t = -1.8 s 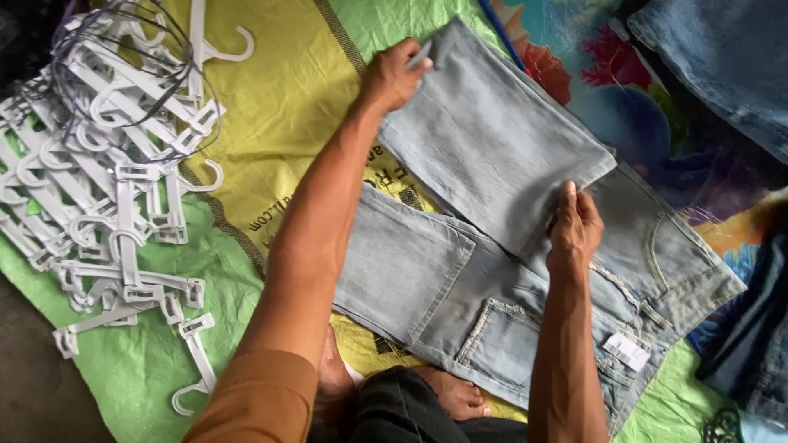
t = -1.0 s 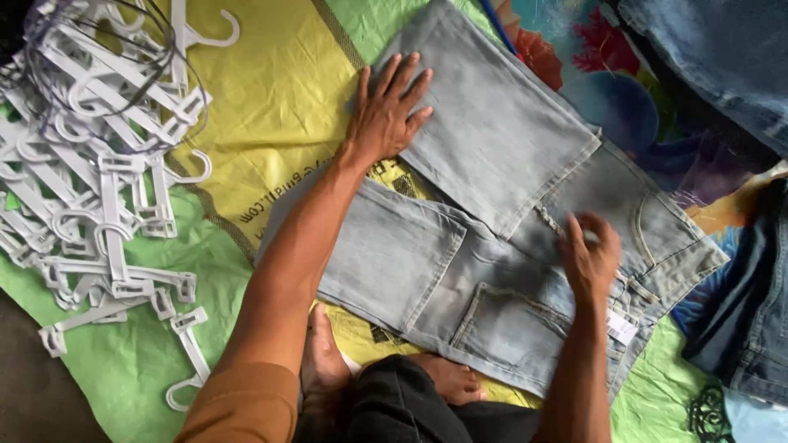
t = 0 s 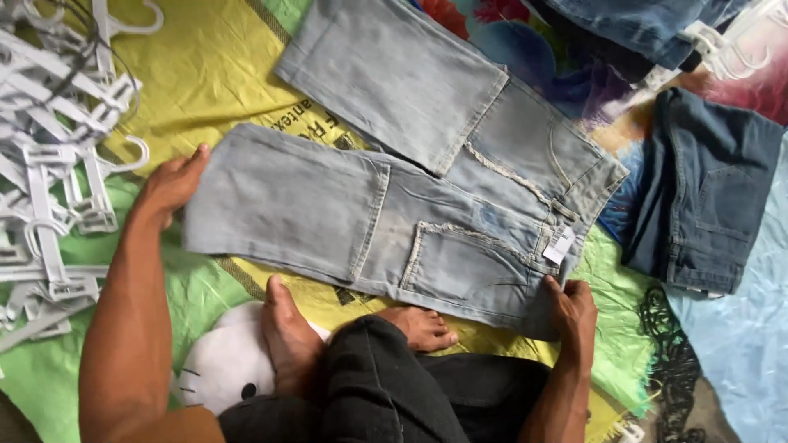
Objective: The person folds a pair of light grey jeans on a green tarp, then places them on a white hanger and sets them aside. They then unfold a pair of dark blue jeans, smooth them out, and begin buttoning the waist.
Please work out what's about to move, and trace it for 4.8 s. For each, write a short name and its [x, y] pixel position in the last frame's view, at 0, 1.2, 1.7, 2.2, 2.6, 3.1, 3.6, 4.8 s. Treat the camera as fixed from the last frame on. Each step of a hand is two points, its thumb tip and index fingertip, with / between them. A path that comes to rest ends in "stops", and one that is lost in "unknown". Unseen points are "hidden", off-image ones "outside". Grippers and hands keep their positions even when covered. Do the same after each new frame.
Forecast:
light grey jeans: [425, 185] [415, 181] [405, 180] [448, 181] [454, 171] [450, 168] [443, 172] [451, 170]
left hand: [207, 144]/[200, 162] [176, 114]/[176, 114] [157, 160]/[142, 144] [307, 218]/[305, 194] [472, 288]/[482, 263] [383, 221]/[382, 201] [367, 217]/[357, 209] [453, 256]/[458, 251]
right hand: [550, 278]/[560, 290] [517, 288]/[514, 301] [512, 272]/[511, 281] [355, 222]/[356, 204] [499, 233]/[482, 217] [513, 230]/[516, 218] [479, 266]/[486, 283] [466, 255]/[462, 262]

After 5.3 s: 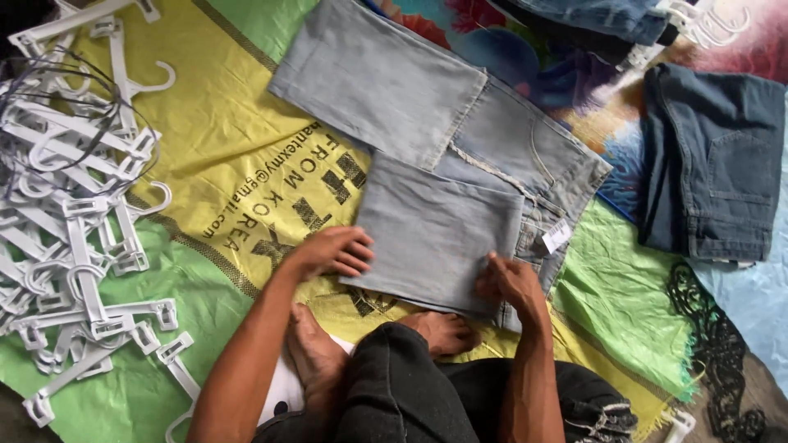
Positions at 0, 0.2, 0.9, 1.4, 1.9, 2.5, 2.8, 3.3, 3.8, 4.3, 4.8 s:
light grey jeans: [443, 172] [438, 175] [444, 173] [444, 154] [441, 150] [440, 150] [441, 149] [442, 149] [433, 136] [461, 173] [471, 187]
left hand: [361, 230]/[370, 242] [331, 216]/[339, 229] [288, 124]/[278, 125] [293, 61]/[288, 64] [288, 41]/[285, 46] [292, 68]/[286, 71] [272, 64]/[280, 80] [281, 60]/[282, 73] [273, 21]/[275, 31] [433, 89]/[438, 72] [511, 198]/[517, 200]
right hand: [485, 253]/[479, 276] [528, 240]/[525, 249] [497, 233]/[493, 233] [435, 169]/[440, 161] [445, 151]/[449, 149] [439, 140]/[442, 147] [433, 138]/[435, 145] [431, 139]/[435, 143] [425, 134]/[420, 134] [496, 81]/[463, 93] [551, 122]/[549, 124]

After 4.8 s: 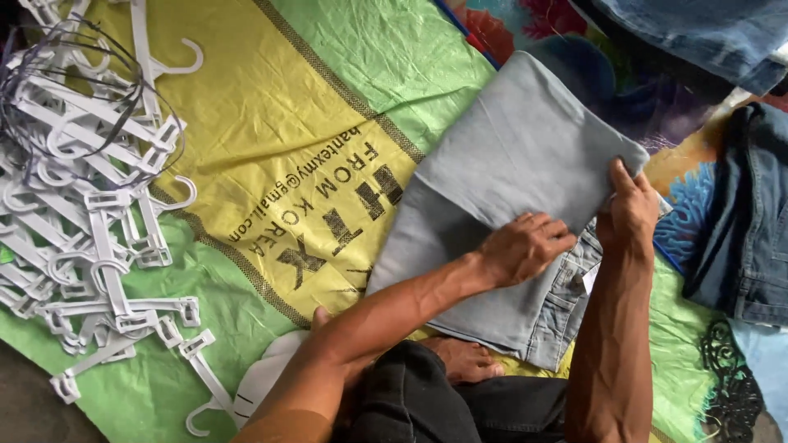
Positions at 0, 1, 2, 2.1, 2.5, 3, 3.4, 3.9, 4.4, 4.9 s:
light grey jeans: [511, 209] [512, 218] [511, 214] [511, 215] [516, 215] [518, 216] [515, 215] [513, 222] [519, 219] [504, 224]
left hand: [559, 242]/[564, 243] [481, 219]/[483, 202] [422, 186]/[410, 178] [414, 180]/[406, 171] [481, 188]/[486, 154] [458, 185]/[463, 150] [466, 183]/[460, 148] [466, 183]/[460, 144] [464, 181]/[457, 145] [433, 156]/[411, 164]
right hand: [616, 157]/[613, 158] [540, 200]/[579, 176] [490, 209]/[514, 185] [491, 210]/[514, 186] [492, 212]/[518, 188] [451, 158]/[454, 126] [472, 125]/[477, 86] [525, 112]/[558, 76] [558, 230]/[587, 206] [599, 284]/[590, 300]

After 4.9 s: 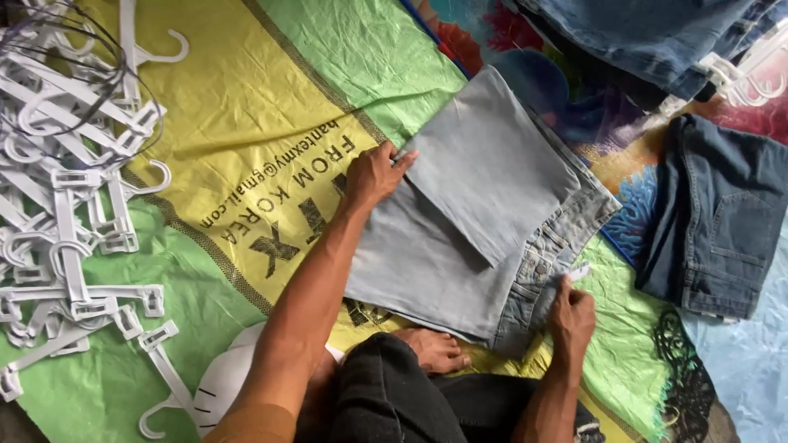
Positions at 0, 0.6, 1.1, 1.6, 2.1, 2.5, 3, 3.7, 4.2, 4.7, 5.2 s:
light grey jeans: [480, 221] [421, 180] [414, 166] [408, 161] [451, 156] [441, 158] [446, 164] [453, 152] [458, 164] [446, 159] [439, 164]
left hand: [414, 155]/[393, 164] [354, 98]/[333, 109] [343, 85]/[329, 87] [358, 60]/[348, 64] [463, 71]/[460, 66] [423, 277]/[421, 266] [456, 240]/[449, 244] [428, 234]/[429, 222] [420, 263]/[418, 251] [416, 265]/[408, 255] [416, 264]/[409, 261]
right hand: [568, 277]/[561, 295] [547, 284]/[576, 278] [513, 237]/[521, 241] [546, 176]/[552, 182] [547, 255]/[553, 264] [570, 264]/[581, 267] outside outside outside outside outside

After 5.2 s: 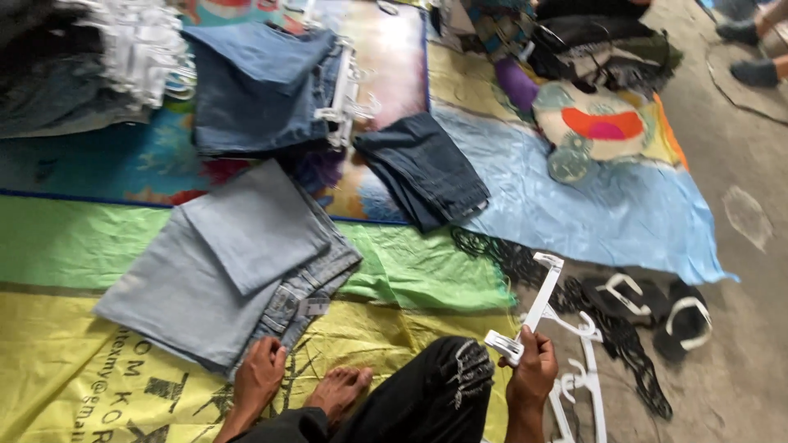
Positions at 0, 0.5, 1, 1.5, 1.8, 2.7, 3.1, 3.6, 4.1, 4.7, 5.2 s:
white plastic clip hanger: [534, 311] [382, 283] [341, 298] [322, 288] [317, 289] [333, 299] [337, 305] [340, 300] [368, 296] [323, 310] [324, 316]
left hand: [284, 348]/[279, 350] [362, 393]/[371, 373] [293, 334]/[304, 352] [308, 343]/[304, 357] [299, 345]/[301, 356] [318, 346]/[320, 347] unknown
right hand: [525, 329]/[522, 335] [369, 320]/[370, 323] [337, 331]/[343, 337] [321, 338]/[323, 342] [316, 342]/[318, 347] [322, 335]/[325, 338] [364, 312]/[361, 313] [314, 347]/[317, 347] [326, 341]/[331, 343] [292, 362]/[301, 364] [281, 368]/[295, 367]

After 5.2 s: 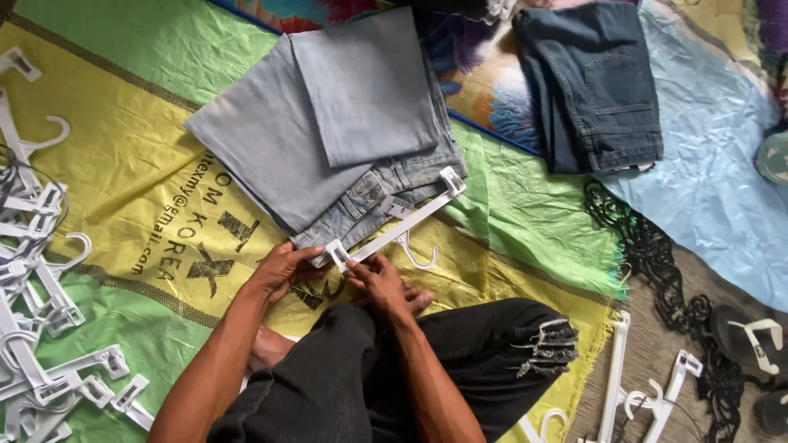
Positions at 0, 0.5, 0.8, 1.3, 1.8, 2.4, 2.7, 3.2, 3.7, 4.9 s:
left hand: [324, 249]/[320, 249] [324, 246]/[318, 244] [321, 242]/[316, 240] [328, 252]/[324, 252] [327, 251]/[326, 251] [330, 264]/[328, 262] [332, 263]/[327, 263] [313, 251]/[306, 271] [345, 235]/[345, 235] [438, 143]/[442, 147]
right hand: [343, 259]/[355, 260] [353, 263]/[364, 263] [353, 264]/[364, 262] [353, 263]/[364, 261] [353, 263]/[362, 261] [351, 259]/[360, 258] [351, 258]/[360, 259] [386, 250]/[385, 255] [435, 182]/[465, 186] [466, 190]/[466, 185]

